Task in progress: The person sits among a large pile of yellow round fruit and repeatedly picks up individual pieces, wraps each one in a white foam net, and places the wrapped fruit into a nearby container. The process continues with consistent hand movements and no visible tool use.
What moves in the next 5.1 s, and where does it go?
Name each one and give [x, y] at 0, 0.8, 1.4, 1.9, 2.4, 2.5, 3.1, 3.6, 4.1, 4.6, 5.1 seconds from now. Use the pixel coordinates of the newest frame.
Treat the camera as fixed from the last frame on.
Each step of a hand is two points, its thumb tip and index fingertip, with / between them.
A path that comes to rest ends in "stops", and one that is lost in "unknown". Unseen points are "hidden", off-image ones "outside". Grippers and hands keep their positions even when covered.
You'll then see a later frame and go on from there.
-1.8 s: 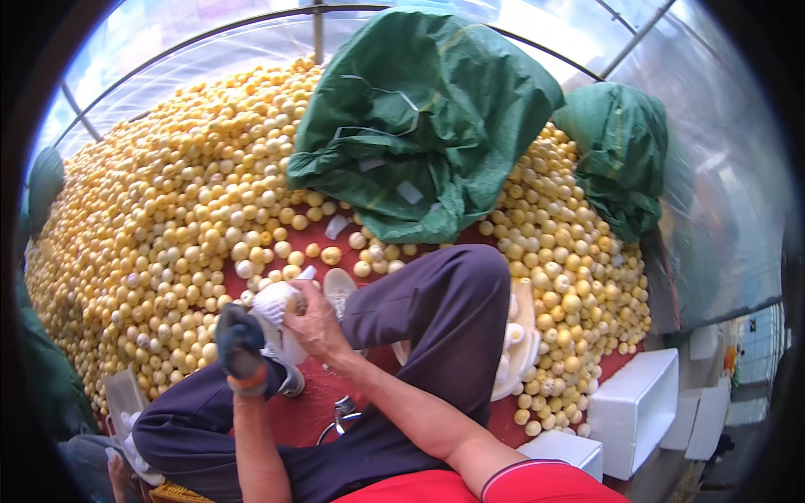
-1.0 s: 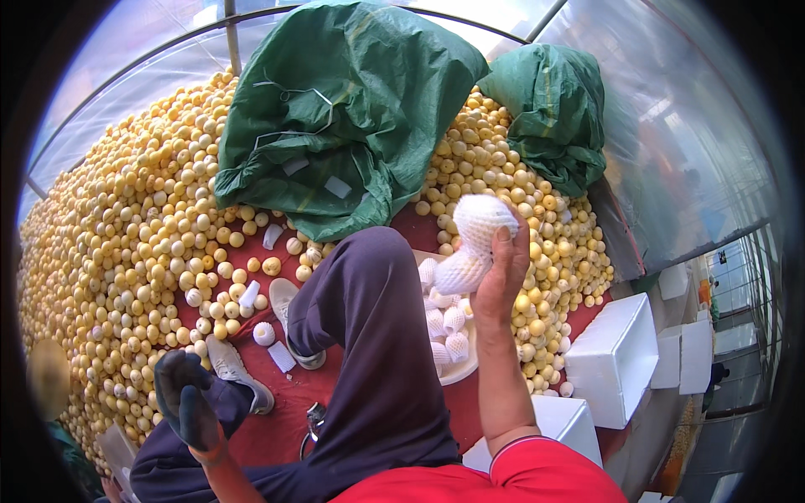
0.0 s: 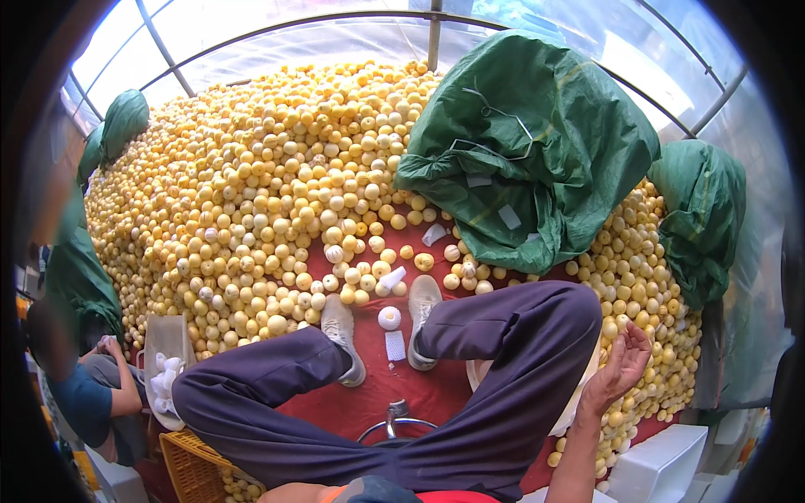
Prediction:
white foam net: [392, 278] [392, 278] [405, 284] [409, 264] [409, 211] [403, 227] [393, 287] [373, 240] [360, 258] [389, 259] [402, 270]
yellow round fruit: hidden hidden hidden hidden hidden hidden hidden [345, 244] [364, 259] [384, 260] [397, 276]
yellow round fruit: hidden hidden hidden hidden hidden hidden hidden [333, 256] [348, 285] [357, 281] [355, 269]
left hand: outside [401, 368]/[402, 336] [393, 347]/[387, 313] [285, 462]/[280, 374] [268, 471]/[245, 362] [219, 337]/[209, 262] [277, 275]/[288, 264] [337, 253]/[343, 239] [351, 263]/[364, 261] [368, 267]/[372, 270] [347, 262]/[363, 262]
right hand: [620, 339]/[631, 327] [419, 263]/[423, 263] [405, 280]/[420, 270] [416, 262]/[423, 255] [416, 208]/[417, 206] [414, 228]/[411, 226] [395, 297]/[398, 289] [377, 248]/[378, 246] [366, 254]/[359, 252] [387, 257]/[387, 251] [398, 258]/[400, 260]

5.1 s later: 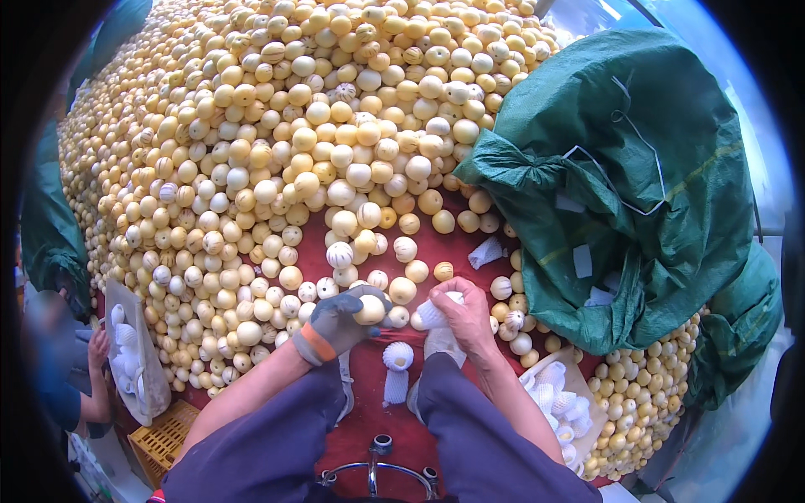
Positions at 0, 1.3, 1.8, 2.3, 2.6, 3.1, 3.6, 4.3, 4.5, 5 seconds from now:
white foam net: [435, 313] [419, 318] [410, 354] [402, 339] [401, 360] [408, 351] [517, 349] hidden hidden hidden
white foam net: [485, 253] [393, 303] [394, 311] [381, 298] [372, 310] [413, 312] [530, 320] hidden hidden hidden
yellow round fruit: [425, 318] hidden [408, 356] [404, 359] [401, 361] [407, 353] [515, 350] hidden hidden hidden
yellow round fruit: [369, 309] [377, 322] [376, 325] [385, 319] [387, 318] [410, 309] [535, 318] hidden hidden hidden
yellow round fruit: hidden hidden hidden hidden hidden hidden hidden hidden [327, 257] [429, 291]
left hand: [358, 300]/[382, 293] [382, 306]/[398, 299] [380, 315]/[393, 292] [378, 310]/[379, 280] [377, 332]/[386, 304] [363, 293]/[366, 283] [285, 193]/[295, 164] [321, 225]/[323, 228] [318, 234]/[336, 244] [393, 329]/[405, 282]
right hand: [434, 292]/[435, 293] [407, 315]/[413, 307] [401, 330]/[395, 310] [380, 329]/[388, 289] [399, 322]/[379, 299] [420, 319]/[410, 291] [535, 332]/[549, 306] [563, 403]/[572, 395] [508, 306]/[517, 289] [428, 295]/[431, 286]

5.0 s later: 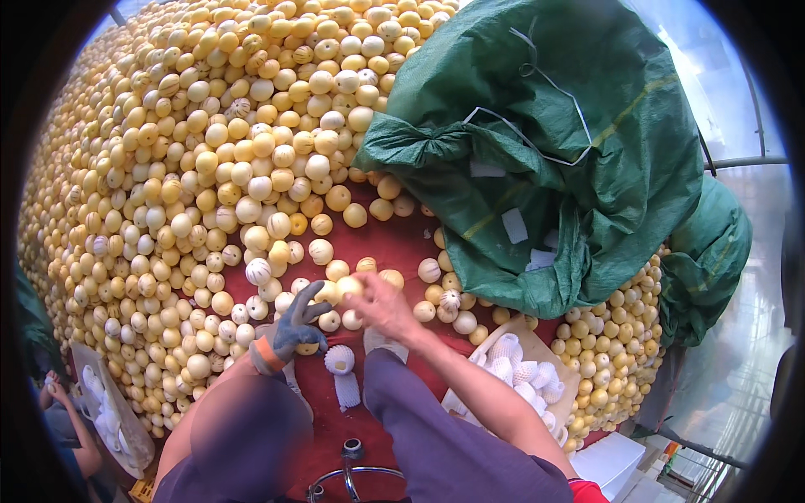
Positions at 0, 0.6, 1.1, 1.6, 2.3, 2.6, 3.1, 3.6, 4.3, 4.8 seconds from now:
yellow round fruit: [348, 289] [321, 338] [312, 325] [318, 340] [308, 325] [310, 331] [324, 333] [335, 320] [261, 298] [267, 286]
yellow round fruit: [306, 346] [303, 361] [301, 354] [299, 362] [293, 351] [293, 355] [283, 357] [276, 347] [267, 333] [275, 332]
white foam net: hidden hidden [533, 249] [348, 307] [331, 314] [317, 315] [306, 321] [333, 326] [262, 299] [267, 288]
white foam net: hidden hidden hidden [341, 287] [311, 277] [311, 277] [311, 277] [311, 277] [289, 269] [292, 291]
white foam net: [514, 225] [534, 226] [543, 239] [369, 271] [335, 229] stops
left hand: [318, 335]/[323, 285] [316, 329]/[334, 341] [303, 322]/[324, 319] [307, 330]/[338, 310] [294, 314]/[315, 317] [301, 329]/[317, 321] [298, 323]/[311, 318] [323, 342]/[314, 321] [246, 293]/[270, 286] [257, 289]/[284, 283]
right hand: [346, 294]/[352, 284] [528, 236]/[539, 231] [526, 258]/[535, 244] [351, 288]/[359, 270] [337, 321]/[344, 314] [322, 341]/[330, 325] [328, 342]/[313, 311] [333, 331]/[345, 302] [315, 272]/[318, 264] [309, 294]/[317, 291]

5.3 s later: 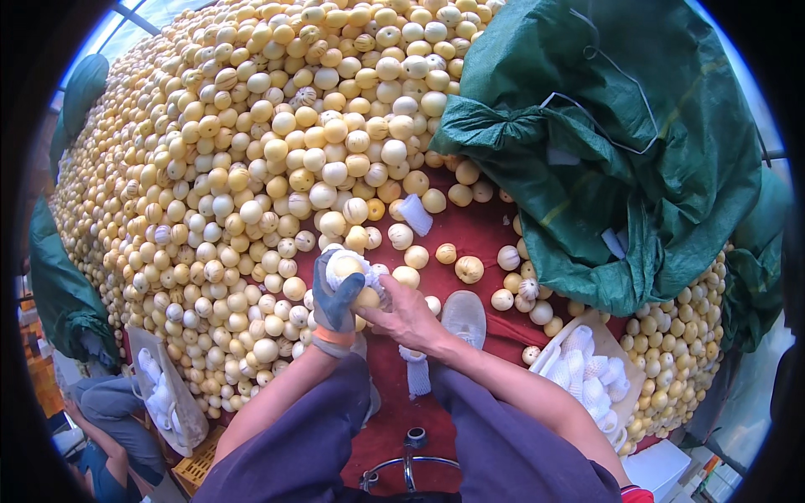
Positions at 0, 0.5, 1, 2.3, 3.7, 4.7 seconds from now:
yellow round fruit: [345, 268] [339, 309] [380, 331] hidden hidden hidden
yellow round fruit: [366, 299] [393, 306] [411, 295] hidden hidden hidden
white foam net: [345, 267] [340, 306] [380, 332] hidden hidden hidden
white foam net: [376, 279] [372, 299] [406, 295] hidden hidden hidden
bunch of white foam nets: hidden hidden hidden hidden [633, 241] [448, 269]
left hand: [353, 275]/[344, 249] [316, 301]/[357, 274] [378, 338]/[408, 320] [378, 341]/[390, 326] [382, 343]/[388, 331] [392, 335]/[391, 303]
right hand: [358, 309]/[366, 286] [411, 304]/[382, 282] [423, 279]/[404, 276] [626, 385]/[639, 374] [639, 244]/[664, 238] [449, 289]/[453, 249]

